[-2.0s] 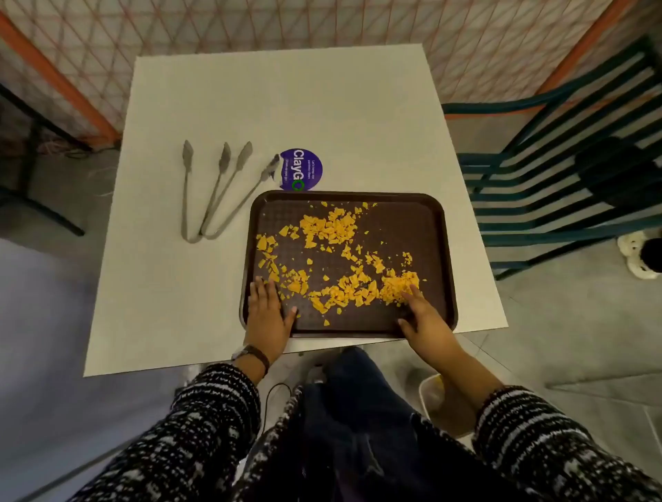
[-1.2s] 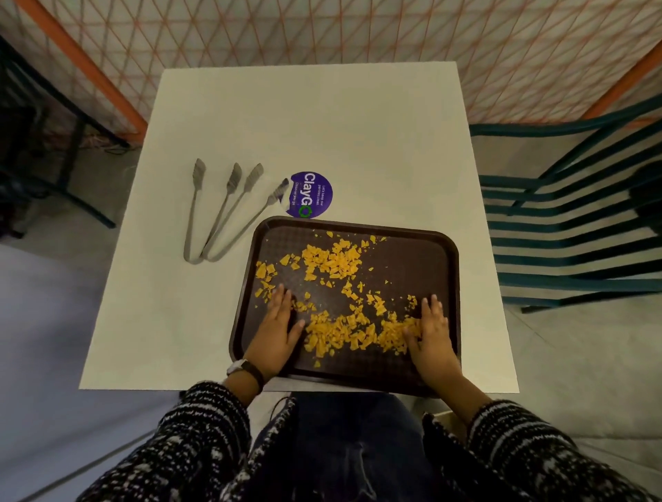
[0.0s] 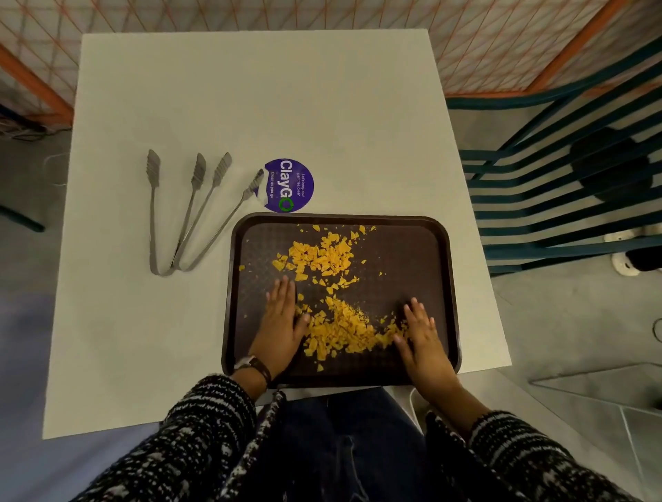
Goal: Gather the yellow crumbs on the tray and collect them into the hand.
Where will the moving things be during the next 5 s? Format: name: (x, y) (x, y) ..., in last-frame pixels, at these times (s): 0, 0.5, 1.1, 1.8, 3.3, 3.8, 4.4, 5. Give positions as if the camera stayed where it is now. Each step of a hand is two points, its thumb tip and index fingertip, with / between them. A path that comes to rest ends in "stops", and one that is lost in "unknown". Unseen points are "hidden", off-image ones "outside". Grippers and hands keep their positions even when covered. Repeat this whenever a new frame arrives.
yellow crumbs: (335, 302) (334, 304) (330, 301) (320, 312) (319, 313) (320, 314) (322, 317) (320, 308)
left hand: (309, 311)/(290, 278) (308, 315)/(287, 278) (235, 314)/(225, 290) (225, 311)/(227, 301) (224, 310)/(229, 299) (223, 310)/(229, 299) stops
right hand: (394, 334)/(404, 301) (384, 340)/(405, 309) (365, 291)/(372, 261) (305, 288)/(309, 252) (284, 291)/(275, 253) (262, 271)/(256, 235) (244, 273)/(238, 239) (255, 351)/(233, 317)

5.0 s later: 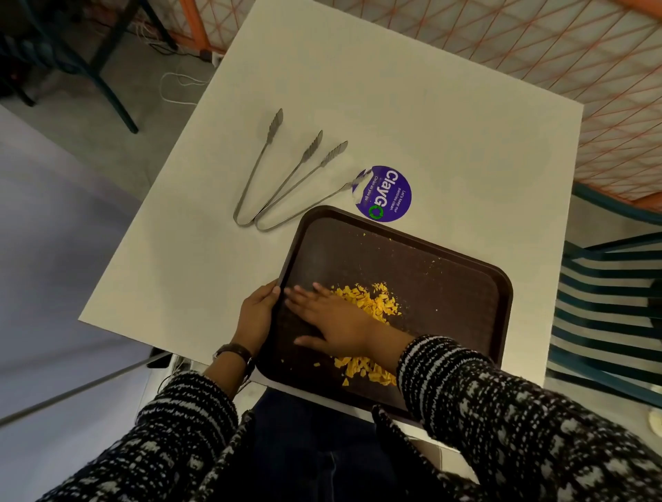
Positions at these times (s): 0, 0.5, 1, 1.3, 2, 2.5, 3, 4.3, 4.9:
yellow crumbs: (367, 326) (364, 331) (369, 327) (366, 332) (372, 332) (370, 332) (370, 332) (357, 342) (364, 338)
right hand: (295, 337)/(287, 295) (270, 410)/(263, 354) (308, 387)/(329, 330) (272, 399)/(280, 338) (266, 340)/(292, 286) (332, 315)/(352, 270) (414, 293)/(438, 260) (350, 319)/(345, 285) (424, 340)/(445, 321)

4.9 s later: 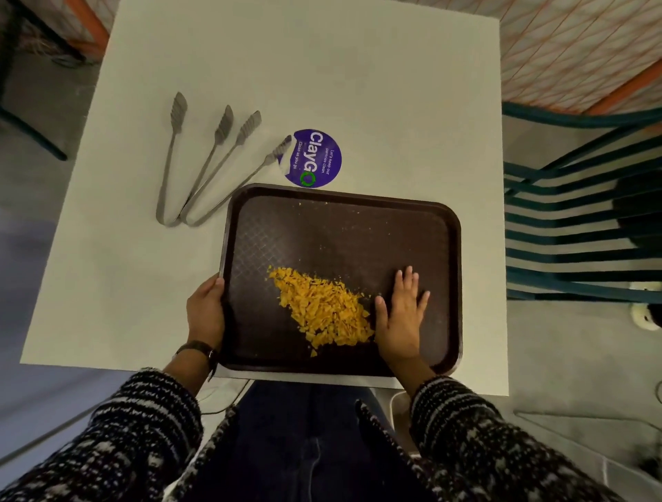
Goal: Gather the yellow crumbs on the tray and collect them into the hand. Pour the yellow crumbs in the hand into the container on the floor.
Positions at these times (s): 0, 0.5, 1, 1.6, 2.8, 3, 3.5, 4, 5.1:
yellow crumbs: (326, 307) (316, 307) (318, 308) (335, 316) (286, 283) (292, 277) (346, 252) (468, 374) (445, 447)
left hand: (223, 279)/(233, 271) (221, 279)/(232, 275) (282, 279)/(277, 252) (336, 315)/(342, 298) (273, 264)/(291, 264) (277, 260)/(294, 256) (328, 230)/(341, 229) (440, 338)/(469, 352) (438, 433)/(446, 438)
right hand: (377, 294)/(399, 271) (340, 291)/(348, 263) (334, 331)/(358, 284) (368, 321)/(381, 290) (311, 293)/(307, 277) (323, 271)/(321, 265) (386, 235)/(370, 227) (504, 348)/(488, 336) (443, 439)/(442, 437)

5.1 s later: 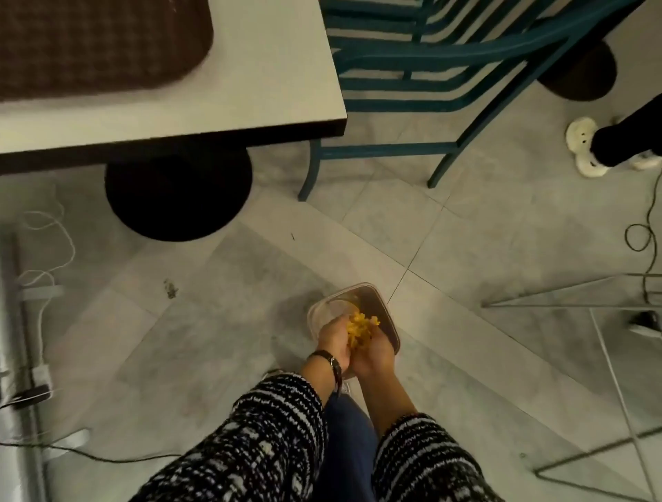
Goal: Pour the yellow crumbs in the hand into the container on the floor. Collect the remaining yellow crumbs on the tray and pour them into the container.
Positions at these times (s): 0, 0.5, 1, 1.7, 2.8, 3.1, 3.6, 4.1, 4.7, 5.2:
yellow crumbs: (360, 327) (334, 314) (334, 314) (334, 314) (122, 154) (135, 173) (136, 189) (147, 181) (154, 179) (135, 177)
left hand: (351, 316)/(364, 318) (388, 321)/(386, 317) (360, 287)/(358, 297) (215, 147)/(292, 159) outside outside outside outside outside outside

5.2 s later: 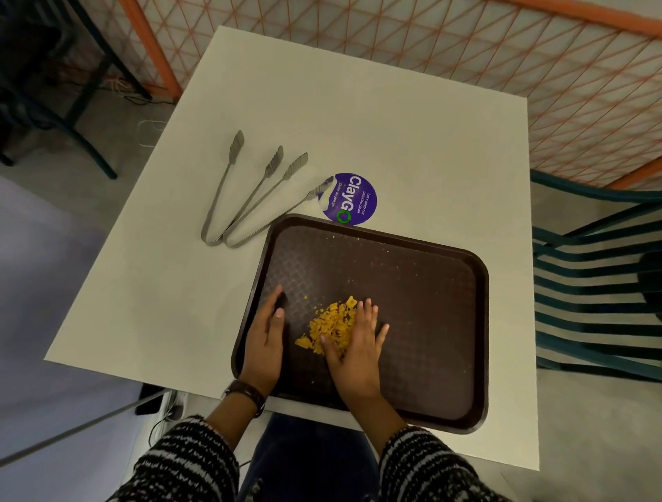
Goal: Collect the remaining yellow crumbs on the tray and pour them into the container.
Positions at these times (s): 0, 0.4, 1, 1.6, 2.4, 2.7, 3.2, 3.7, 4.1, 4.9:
yellow crumbs: (330, 325) (332, 330) (348, 337) (320, 324) (292, 316) (310, 311) (377, 336) outside outside (416, 478)
left hand: (281, 309)/(282, 286) (325, 331)/(312, 298) (355, 338)/(360, 322) (296, 297)/(310, 293) (281, 298)/(293, 289) (293, 291)/(306, 281) (361, 315)/(378, 309) outside outside outside/(433, 474)
right hand: (322, 332)/(361, 298) (358, 320)/(373, 295) (390, 331)/(398, 311) (321, 339)/(355, 301) (334, 326)/(324, 313) (358, 298)/(357, 285) (418, 335)/(411, 317) outside/(525, 499) outside outside/(440, 497)

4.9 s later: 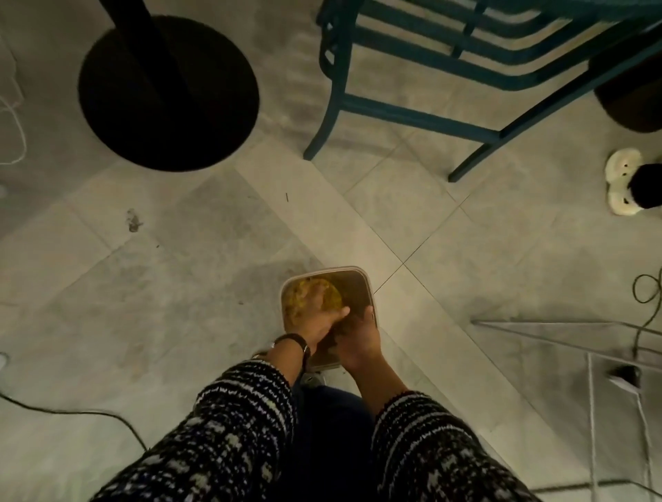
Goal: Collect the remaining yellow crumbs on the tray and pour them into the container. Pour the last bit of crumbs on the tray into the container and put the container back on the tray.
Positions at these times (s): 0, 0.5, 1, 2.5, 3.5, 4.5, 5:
yellow crumbs: (310, 297) (310, 297) (310, 297) (310, 297) outside outside (456, 427)
left hand: (353, 306)/(328, 284) (329, 300)/(323, 315) (354, 317)/(339, 316) unknown
right hand: (367, 305)/(343, 312) (375, 266)/(361, 254) (451, 266)/(378, 272) unknown

